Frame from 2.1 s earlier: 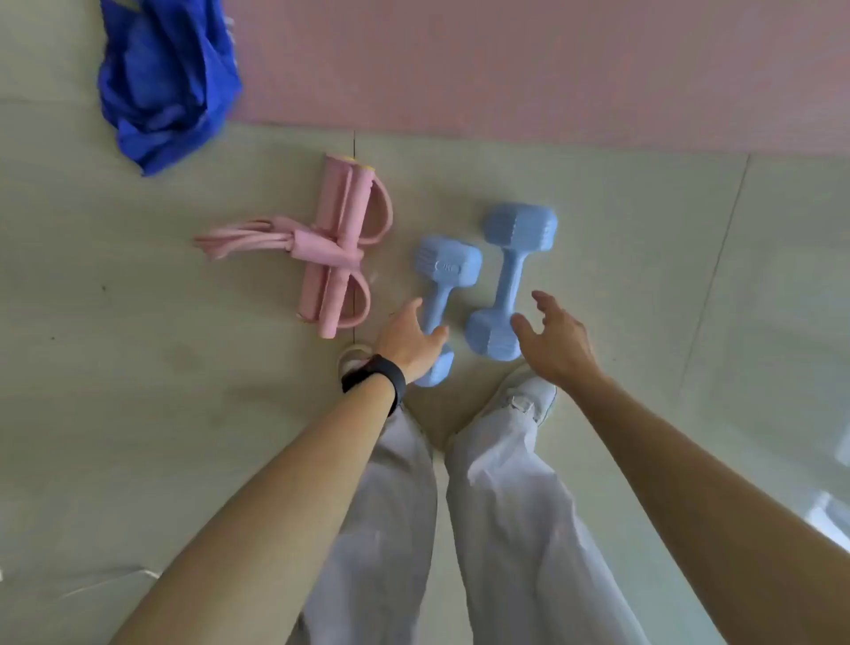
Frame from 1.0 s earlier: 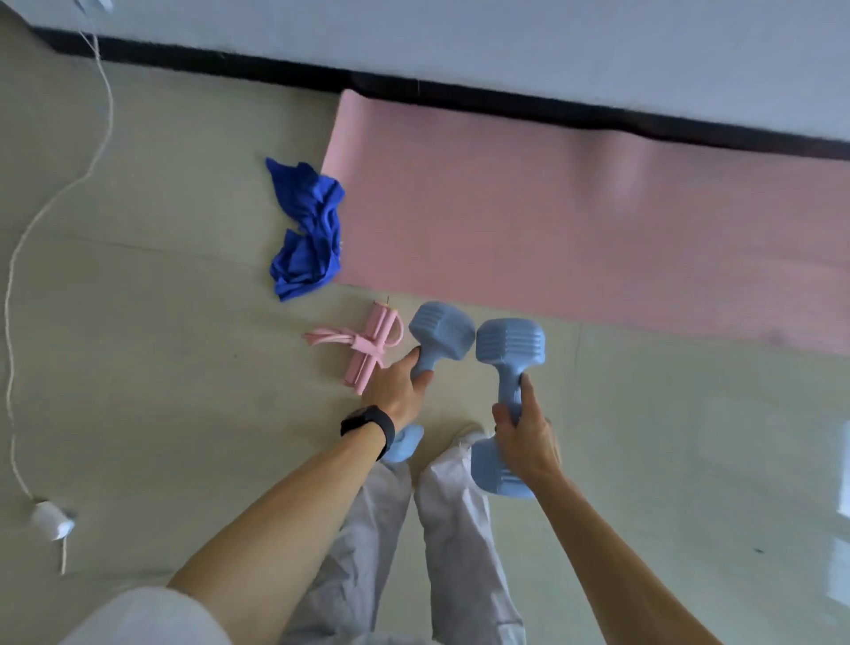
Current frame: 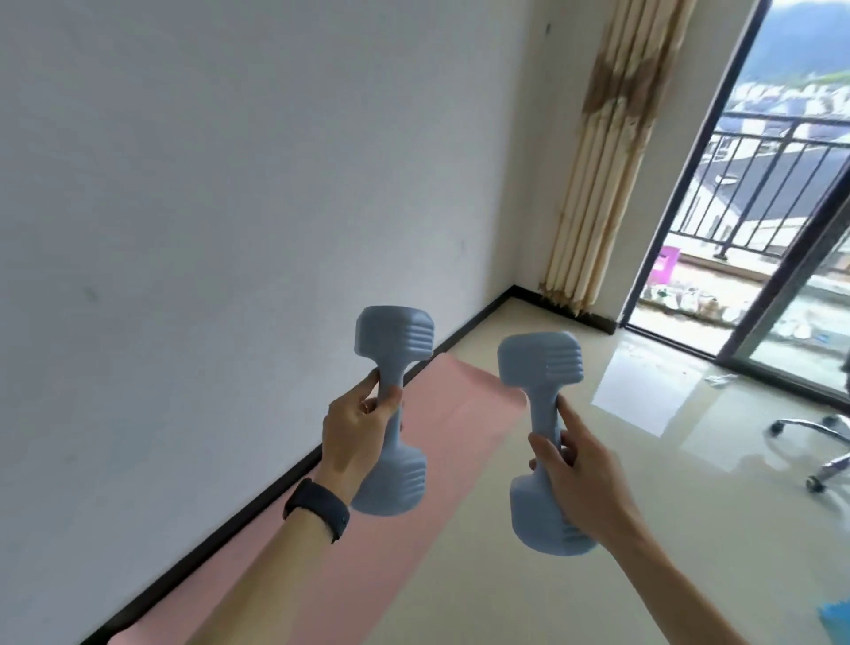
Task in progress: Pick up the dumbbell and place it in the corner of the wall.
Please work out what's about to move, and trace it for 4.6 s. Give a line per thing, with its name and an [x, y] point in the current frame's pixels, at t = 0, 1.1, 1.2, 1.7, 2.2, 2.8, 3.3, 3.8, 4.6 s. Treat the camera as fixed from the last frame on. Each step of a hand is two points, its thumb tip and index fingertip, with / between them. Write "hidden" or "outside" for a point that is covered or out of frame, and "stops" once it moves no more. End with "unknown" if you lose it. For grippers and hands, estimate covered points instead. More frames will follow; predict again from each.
small light blue dumbbell: [390, 410] [602, 228] [602, 219] [619, 203] [640, 205] [622, 239] [596, 304] [588, 326] [586, 324]
large light blue dumbbell: [545, 439] [702, 258] [696, 247] [698, 222] [694, 219] [648, 258] [621, 321] [606, 337] [601, 331]
left hand: [403, 380]/[401, 362] [606, 220]/[620, 209] [607, 212]/[618, 201] [624, 197]/[624, 200] [644, 200]/[641, 205] [628, 235]/[624, 240] [598, 303]/[595, 304] [590, 324]/[590, 326] [587, 324]/[583, 320]
right hand: [537, 432]/[552, 384] [698, 254]/[712, 233] [692, 243]/[706, 225] [696, 217]/[708, 205] [693, 211]/[700, 206] [647, 249]/[649, 253] [621, 313]/[623, 317] [605, 331]/[609, 331] [600, 327]/[605, 327]

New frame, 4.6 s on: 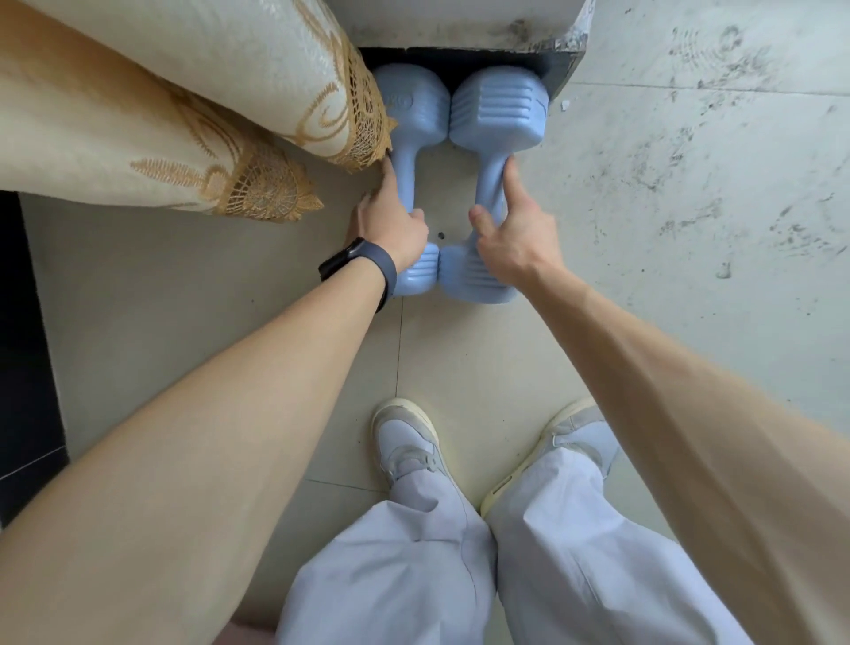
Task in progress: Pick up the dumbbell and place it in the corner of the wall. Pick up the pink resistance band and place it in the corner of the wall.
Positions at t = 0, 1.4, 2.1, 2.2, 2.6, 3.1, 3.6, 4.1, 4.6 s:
large light blue dumbbell: [490, 186] [500, 315] stops

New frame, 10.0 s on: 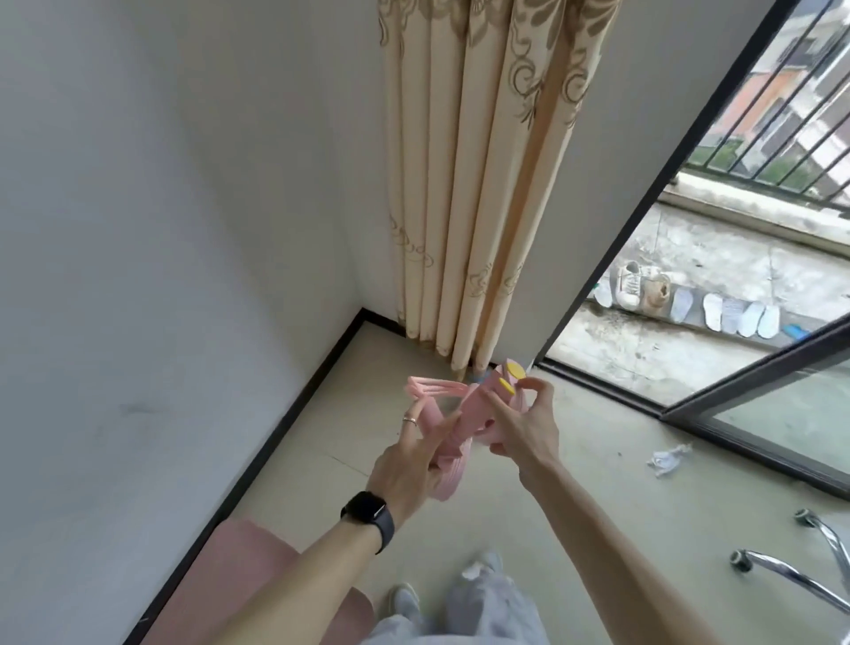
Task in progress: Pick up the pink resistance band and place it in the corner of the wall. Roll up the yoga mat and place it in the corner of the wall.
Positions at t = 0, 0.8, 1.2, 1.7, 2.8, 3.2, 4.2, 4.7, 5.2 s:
pink pedal resistance band: [465, 419] [432, 404] [414, 412] [409, 422] [430, 398] [434, 396] stops
left hand: [442, 458]/[455, 402] [394, 380]/[395, 380] [377, 385]/[378, 387] [377, 402]/[379, 397] [399, 382]/[399, 373] [404, 376]/[401, 370] [377, 310]/[377, 296] [338, 274]/[323, 255] [243, 459]/[186, 450]
right hand: [477, 387]/[513, 384] [474, 353]/[473, 371] [452, 381]/[449, 389] [439, 412]/[435, 413] [444, 401]/[450, 397] [447, 395]/[455, 391] [416, 317]/[415, 309] [392, 253]/[386, 249] [311, 357]/[282, 355]

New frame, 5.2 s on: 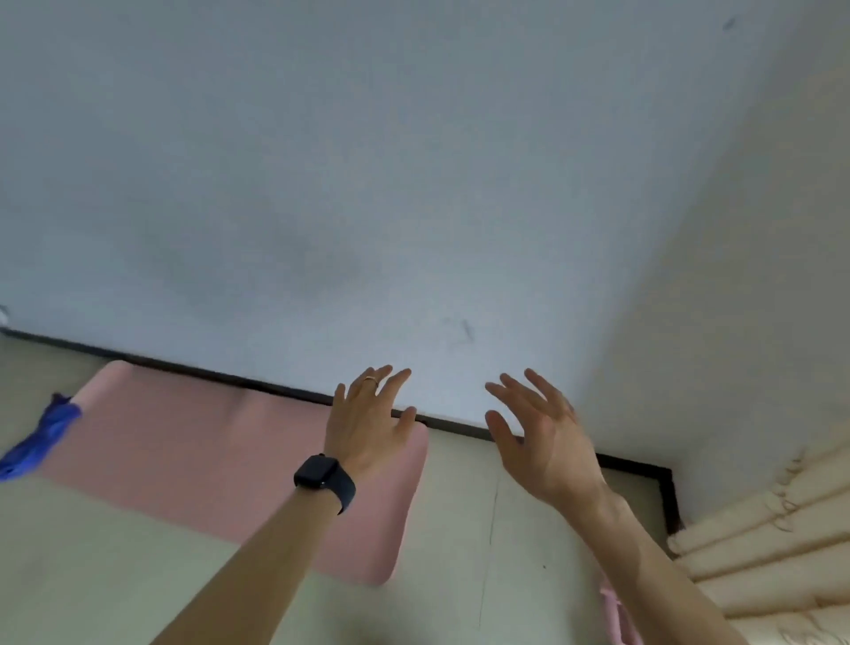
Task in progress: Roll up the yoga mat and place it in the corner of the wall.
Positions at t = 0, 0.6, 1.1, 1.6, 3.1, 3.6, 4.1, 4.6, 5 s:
pink yoga mat: [239, 465] [239, 465] [239, 465] [239, 465] [239, 465] [239, 465] [72, 430] [70, 436] [77, 441]
dark blue towel: [40, 438] [40, 438] [40, 438] [40, 438] [40, 438] [40, 438] [5, 449] outside outside
left hand: [409, 404]/[406, 366] outside outside outside outside [48, 447]/[49, 436] [36, 437]/[31, 443] [12, 461]/[7, 465] [33, 453]/[33, 451]
right hand: [495, 413]/[491, 390] outside outside outside outside [57, 438]/[66, 427] [44, 420]/[52, 409] [67, 414]/[72, 409] [72, 419]/[82, 414]

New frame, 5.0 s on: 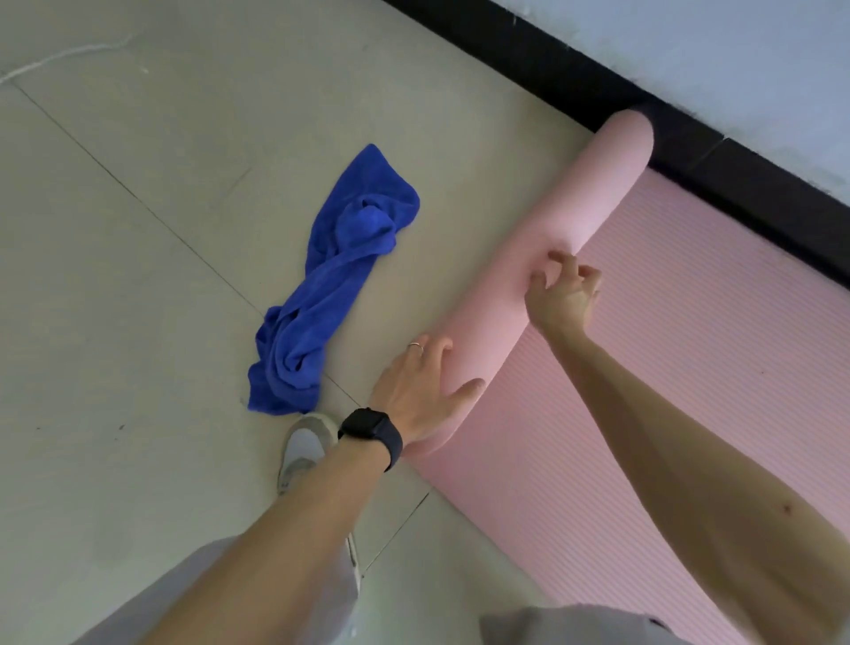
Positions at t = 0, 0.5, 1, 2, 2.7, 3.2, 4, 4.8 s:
pink yoga mat: [604, 399] [584, 374] [580, 347] [634, 392] [679, 428] [718, 469] [798, 512] outside
left hand: [476, 380]/[447, 346] [433, 341]/[443, 280] [452, 314]/[456, 270] [515, 347]/[511, 287] [581, 390]/[579, 334] [615, 420]/[629, 367] [639, 418]/[695, 392] [827, 544]/[847, 515]
right hand: [538, 273]/[550, 257] [494, 242]/[538, 226] [496, 219]/[543, 214] [582, 287]/[561, 248] [627, 287]/[627, 264] [698, 348]/[698, 310] [777, 378]/[799, 339] [662, 573]/[760, 595]

